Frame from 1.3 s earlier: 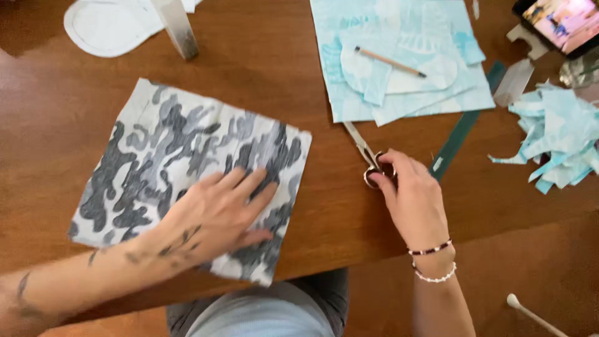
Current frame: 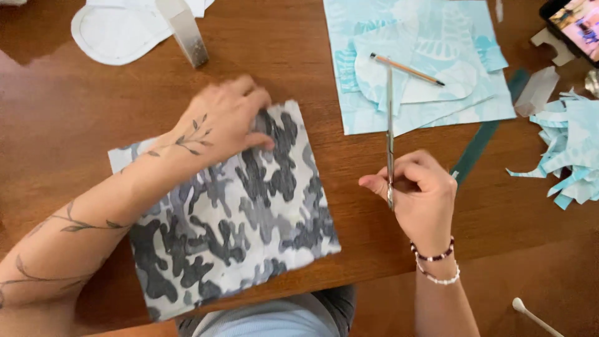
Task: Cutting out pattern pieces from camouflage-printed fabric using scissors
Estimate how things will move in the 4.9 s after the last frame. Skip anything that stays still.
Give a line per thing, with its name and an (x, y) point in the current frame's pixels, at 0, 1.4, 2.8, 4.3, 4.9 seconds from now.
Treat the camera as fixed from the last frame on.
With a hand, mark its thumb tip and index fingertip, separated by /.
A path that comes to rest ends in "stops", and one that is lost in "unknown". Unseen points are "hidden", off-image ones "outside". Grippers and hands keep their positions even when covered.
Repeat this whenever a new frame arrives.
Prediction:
gray camouflage fabric: (225, 208) (243, 218) (241, 219) (237, 202) (234, 200)
metal scissors: (390, 145) (374, 314) (354, 290) (338, 259) (335, 216)
left hand: (277, 148)/(264, 106) (331, 265)/(334, 227) (339, 267)/(329, 233) (328, 253)/(319, 242) (325, 216)/(317, 151)
right hand: (361, 179)/(387, 187) outside (404, 320)/(349, 333) (361, 288)/(340, 300) (365, 267)/(319, 279)

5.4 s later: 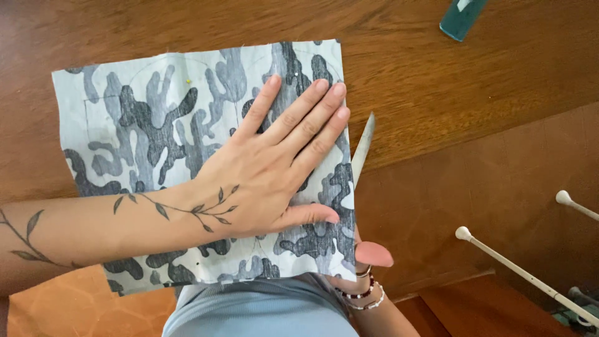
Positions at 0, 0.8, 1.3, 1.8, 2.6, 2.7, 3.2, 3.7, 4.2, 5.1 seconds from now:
gray camouflage fabric: (208, 167) (210, 155) (209, 160) (204, 159) (200, 195) (195, 195) (202, 203) (170, 198) (93, 154) (97, 159)
metal scissors: (357, 173) (358, 137) (353, 131) (351, 131) (461, 203) (431, 215) (326, 61) (365, 50) (297, 151) (307, 136)
left hand: (344, 223)/(351, 109) (333, 181)/(331, 82) (332, 189)/(330, 87) (330, 196)/(325, 87) (300, 157)/(308, 109) (285, 145)/(280, 84) (269, 141)/(266, 73) (257, 106)/(242, 119) (168, 57)/(196, 74) (188, 52)/(201, 77)
right hand: (352, 258)/(296, 255) (349, 218)/(307, 197) (374, 187)/(318, 153) (366, 177)/(329, 159) (395, 243)/(403, 271) (370, 253)/(402, 272) (292, 138)/(351, 114) (306, 130)/(342, 115) (276, 229)/(291, 166) (288, 217)/(341, 184)

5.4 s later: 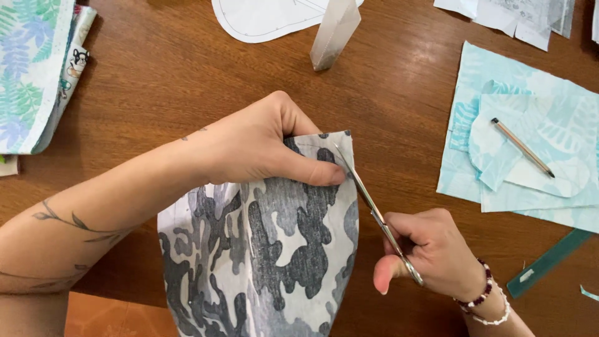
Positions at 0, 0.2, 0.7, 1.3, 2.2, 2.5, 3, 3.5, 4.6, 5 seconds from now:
gray camouflage fabric: (260, 245) (248, 247) (231, 249) (233, 267) (203, 265) (203, 266) (201, 262) (213, 273) (219, 258) (210, 247)
metal scissors: (378, 217) (379, 219) (386, 219) (371, 229) (368, 233) (367, 233) (386, 241) (381, 259) (394, 266) (371, 277)
left hand: (342, 180)/(331, 192) (337, 186)/(322, 195) (326, 216)/(312, 204) (326, 224)/(331, 223) (297, 225)/(286, 228) (296, 223)/(281, 225) (269, 220)/(269, 217) (299, 252)/(269, 236) (286, 251)/(284, 226) (284, 244)/(263, 196)
right hand: (377, 284)/(404, 255) (380, 286)/(410, 255) (386, 282)/(428, 252) (388, 307)/(398, 265) (384, 303)/(422, 256) (378, 294)/(418, 258) (396, 305)/(431, 276) (403, 331)/(421, 290) (406, 327)/(450, 289) outside/(406, 317)

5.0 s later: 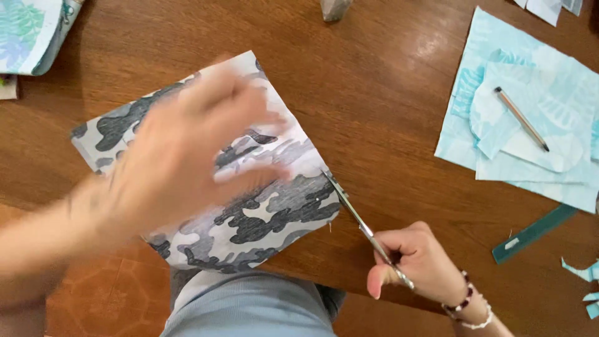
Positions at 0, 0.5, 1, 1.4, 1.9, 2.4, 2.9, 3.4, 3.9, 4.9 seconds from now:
gray camouflage fabric: (220, 168) (222, 139) (215, 141) (210, 162) (203, 156) (189, 154) (183, 152) (194, 160) stops
metal scissors: (367, 231) (360, 238) (342, 250) (342, 245) (338, 246) (339, 253) (339, 259) (335, 254) (335, 262) (346, 267)
left hand: (291, 175)/(274, 123) (161, 230)/(264, 170) (278, 184)/(272, 157) (294, 212)/(293, 190) (285, 204)/(282, 173) (273, 204)/(271, 172) (266, 208)/(269, 177) (277, 226)/(289, 205) (271, 235)/(282, 213) (262, 241)/(274, 210)
right hand: (366, 287)/(397, 269) (354, 307)/(380, 285) (331, 308)/(340, 293) (336, 311)/(328, 282) (326, 307)/(332, 293) (332, 312)/(344, 298) (330, 318)/(352, 299) (343, 314)/(345, 292) (340, 316)/(350, 301) (349, 320)/(379, 301)

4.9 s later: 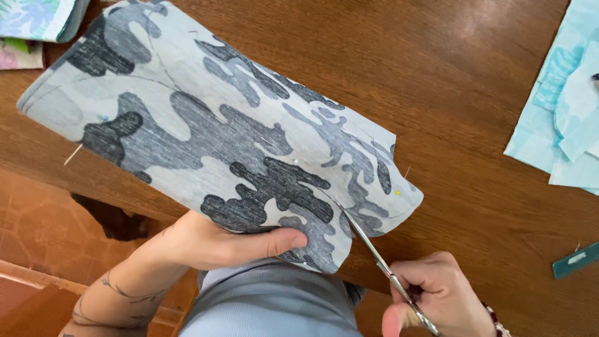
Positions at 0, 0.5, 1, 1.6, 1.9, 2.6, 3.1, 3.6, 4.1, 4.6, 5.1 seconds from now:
gray camouflage fabric: (229, 140) (246, 144) (254, 151) (262, 144) (280, 135) (303, 159) (302, 157) (310, 149) (332, 164) (329, 157) (326, 154)
metal scissors: (384, 267) (380, 265) (374, 256) (374, 251) (373, 251) (372, 259) (372, 258) (378, 256) (385, 251) (381, 244) (378, 238)
left hand: (301, 241)/(315, 205) (303, 247)/(316, 208) (306, 252)/(319, 219) (307, 252)/(320, 213) (264, 179)/(268, 156) (290, 222)/(302, 200) (291, 220)/(300, 189) (190, 181)/(236, 29) (295, 177)/(357, 136) (298, 182)/(366, 137) (295, 179)/(362, 134)
right hand: (386, 326)/(417, 306) (402, 326)/(412, 297) (386, 321)/(412, 289) (367, 312)/(422, 278) (387, 315)/(408, 288) (376, 321)/(397, 288) (361, 310)/(401, 282) (371, 312)/(412, 284) (402, 305)/(408, 286) (381, 303)/(404, 277) (367, 293)/(401, 274)

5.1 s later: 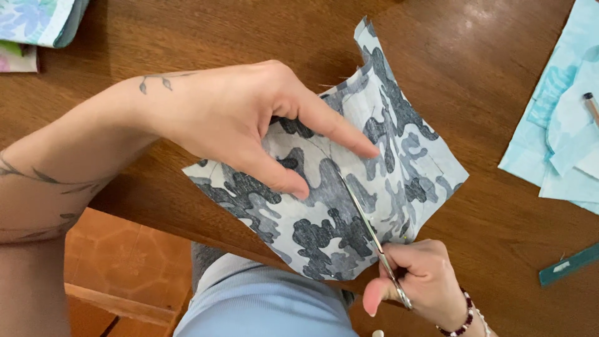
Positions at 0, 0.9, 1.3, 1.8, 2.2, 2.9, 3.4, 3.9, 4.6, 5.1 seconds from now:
gray camouflage fabric: (337, 173) (337, 201) (354, 195) (356, 170) (351, 175) (331, 163) (318, 161) (307, 156) (311, 192) (309, 191)
metal scissors: (377, 246) (374, 250) (404, 235) (395, 209) (397, 200) (400, 205) (400, 204) (404, 204) (390, 221) (395, 220)
left hand: (305, 197)/(373, 154) (310, 232)/(379, 198) (323, 189)/(387, 43) (365, 134)/(368, 105) (364, 148)/(367, 131) (359, 146)/(368, 121) (352, 149)/(359, 123) (342, 147)/(351, 123) (361, 179)/(357, 177) (358, 180)/(358, 169)
right hand: (367, 301)/(399, 282) (375, 315)/(402, 287) (402, 300)/(412, 282) (381, 285)/(389, 262) (391, 275)/(390, 242) (390, 276)/(404, 254) (387, 275)/(416, 259) (392, 273)/(431, 258) (390, 303)/(403, 258) (392, 299)/(417, 266)

